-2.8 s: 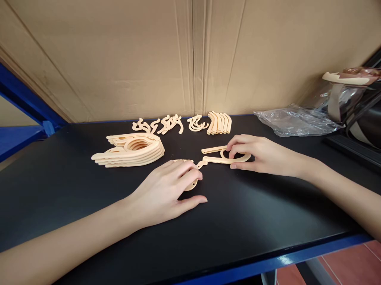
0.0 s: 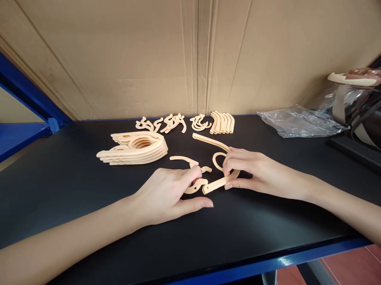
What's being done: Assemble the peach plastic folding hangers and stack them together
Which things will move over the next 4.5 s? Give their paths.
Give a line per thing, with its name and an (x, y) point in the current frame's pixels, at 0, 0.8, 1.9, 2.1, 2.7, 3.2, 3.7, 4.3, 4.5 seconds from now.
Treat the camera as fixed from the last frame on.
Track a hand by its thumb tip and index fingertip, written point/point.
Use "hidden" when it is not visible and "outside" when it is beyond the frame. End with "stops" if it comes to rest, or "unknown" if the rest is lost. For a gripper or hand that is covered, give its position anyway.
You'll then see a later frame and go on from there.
peach folding hanger: (223, 164) (223, 162) (224, 169) (224, 169) (225, 170) (230, 172) (227, 170) stops
small peach hanger clip: (195, 187) (198, 184) (200, 188) (197, 190) (198, 190) (194, 159) (204, 163) (207, 171) (210, 176)
left hand: (211, 197)/(194, 189) (210, 192)/(194, 189) (206, 189)/(188, 191) (207, 189)/(190, 191) (199, 188)/(190, 192) (193, 184)/(207, 183) (193, 179)/(200, 177) (203, 188)/(203, 178) (203, 191)/(205, 183)
right hand: (228, 188)/(234, 185) (225, 185)/(231, 183) (226, 189)/(235, 186) (226, 189)/(235, 187) (228, 189)/(235, 185) (233, 166)/(224, 165) (237, 158)/(226, 154) (232, 163)/(222, 156) (231, 163)/(224, 153)

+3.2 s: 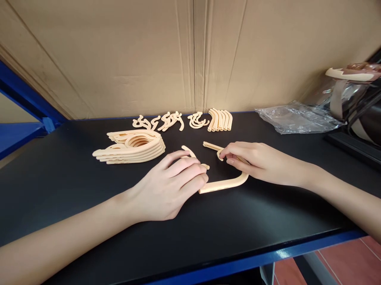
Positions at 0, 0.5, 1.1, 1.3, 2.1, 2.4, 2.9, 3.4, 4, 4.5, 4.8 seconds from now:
peach folding hanger: (227, 169) (224, 167) (222, 168) (222, 168) (224, 175) (224, 185) (205, 197) (193, 197) (189, 185) (189, 178) (182, 169)
small peach hanger clip: (191, 156) (202, 160) (205, 167) (207, 173) hidden hidden hidden (202, 174) (201, 169) hidden hidden
small peach hanger clip: (201, 166) (201, 166) (201, 166) (201, 166) (201, 166) (201, 166) (201, 166) (207, 157) (229, 156) (230, 152) (235, 155)
left hand: (190, 181)/(204, 180) (190, 176)/(198, 173) (201, 185)/(200, 175) (201, 187)/(202, 179) (195, 180)/(213, 180) (194, 180)/(212, 185) (203, 189)/(197, 188) (195, 178)/(201, 178) (191, 168)/(196, 178) (202, 191)/(203, 191) (200, 182)/(196, 186)
right hand: (231, 162)/(221, 162) (234, 154)/(223, 151) (229, 159)/(220, 153) (228, 160)/(221, 149) (226, 179)/(213, 172) (229, 172)/(212, 176) (228, 184)/(211, 182) (221, 182)/(203, 162) (226, 161)/(217, 155) (233, 155)/(235, 163) (228, 156)/(242, 156)

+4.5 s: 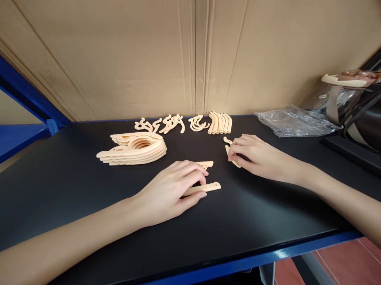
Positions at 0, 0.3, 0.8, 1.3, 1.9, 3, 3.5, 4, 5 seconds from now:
peach folding hanger: (190, 179) (184, 170) (185, 174) (184, 176) (186, 171) (188, 170) (189, 171) (188, 172) (204, 161)
small peach hanger clip: hidden hidden hidden (201, 165) hidden hidden hidden hidden (205, 143)
small peach hanger clip: (230, 154) (235, 157) (231, 156) (228, 160) (218, 172) (223, 179) (221, 182) (221, 184) (219, 161)
left hand: (204, 192)/(204, 191) (201, 182)/(197, 186) (207, 193)/(197, 185) (208, 194)/(193, 193) (203, 186)/(198, 190) (204, 186)/(200, 191) (204, 187)/(200, 192) (203, 187)/(198, 194) (204, 178)/(200, 161)
right hand: (233, 157)/(235, 165) (229, 158)/(242, 158) (231, 159)/(221, 150) (229, 161)/(225, 160) (221, 177)/(233, 184) (219, 184)/(228, 185) (219, 186)/(228, 182) (215, 198)/(228, 185) (232, 165)/(222, 166)

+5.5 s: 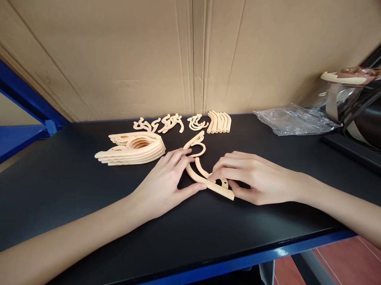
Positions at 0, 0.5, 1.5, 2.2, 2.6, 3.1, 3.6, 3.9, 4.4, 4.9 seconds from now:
peach folding hanger: (200, 168) (202, 168) (207, 165) (212, 177) (210, 178) (211, 177) (209, 178) (208, 178) (206, 178) (195, 156)
small peach hanger clip: (196, 141) (201, 144) (200, 151) (204, 162) (200, 164) (196, 178) (197, 182) (196, 186) (193, 186) (173, 164)
small peach hanger clip: (211, 177) (210, 178) (221, 160) (217, 163) (214, 165) (200, 166) (200, 169) (196, 171) (196, 169) (179, 147)
left hand: (206, 186)/(197, 161) (207, 189)/(192, 167) (192, 170)/(196, 162) (191, 175)/(205, 168) (190, 172)/(201, 164) (203, 189)/(203, 162) (205, 193)/(202, 160) (206, 199)/(204, 162) (203, 198)/(208, 165) (185, 175)/(197, 136)
right hand: (230, 182)/(215, 184) (223, 203)/(213, 188) (234, 161)/(210, 156) (227, 157)/(215, 152) (230, 159)/(214, 155) (228, 171)/(204, 160) (229, 197)/(207, 152) (227, 190)/(205, 154) (225, 194)/(206, 152) (224, 158)/(213, 145)

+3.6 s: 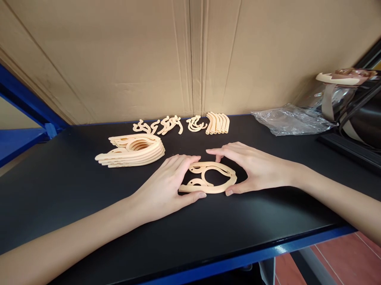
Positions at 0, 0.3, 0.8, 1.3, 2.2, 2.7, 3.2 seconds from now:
peach folding hanger: (208, 178) (207, 179) (205, 178) (193, 157) (128, 140) stops
small peach hanger clip: (196, 182) (195, 186) (192, 186) (172, 165) hidden hidden hidden
small peach hanger clip: (199, 169) (195, 172) (195, 170) (178, 148) hidden hidden hidden
left hand: (204, 193)/(201, 161) (205, 199)/(203, 163) (202, 198)/(207, 165) (184, 176)/(195, 137) (133, 145)/(134, 126) stops
right hand: (228, 197)/(206, 153) (226, 190)/(204, 155) (224, 194)/(204, 153) (222, 159)/(212, 146) (221, 167)/(210, 152) stops

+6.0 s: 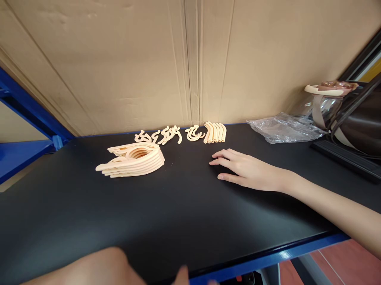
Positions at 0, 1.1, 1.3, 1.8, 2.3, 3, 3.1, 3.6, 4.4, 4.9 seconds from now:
pair of curved peach hanger arms: (222, 132) (226, 130) (230, 132) (234, 133) (242, 134) (232, 131) (218, 146) (203, 163) (203, 166) (204, 163)
left hand: (194, 277)/(210, 261) (195, 182)/(202, 173) (196, 183)/(202, 173) (194, 183)/(201, 173) (195, 183)/(201, 173) (190, 176)/(193, 155) (188, 171)/(188, 148) (188, 171)/(190, 172) (186, 171)/(189, 165) (188, 172)/(190, 165)
right hand: (220, 178)/(209, 167) (227, 147)/(224, 142) (230, 143)/(230, 138) (235, 140)/(241, 135) (244, 138)/(243, 134) (243, 139)/(237, 134) (235, 151)/(227, 147) (224, 164)/(213, 151) (221, 167)/(215, 163) (222, 165)/(216, 159)

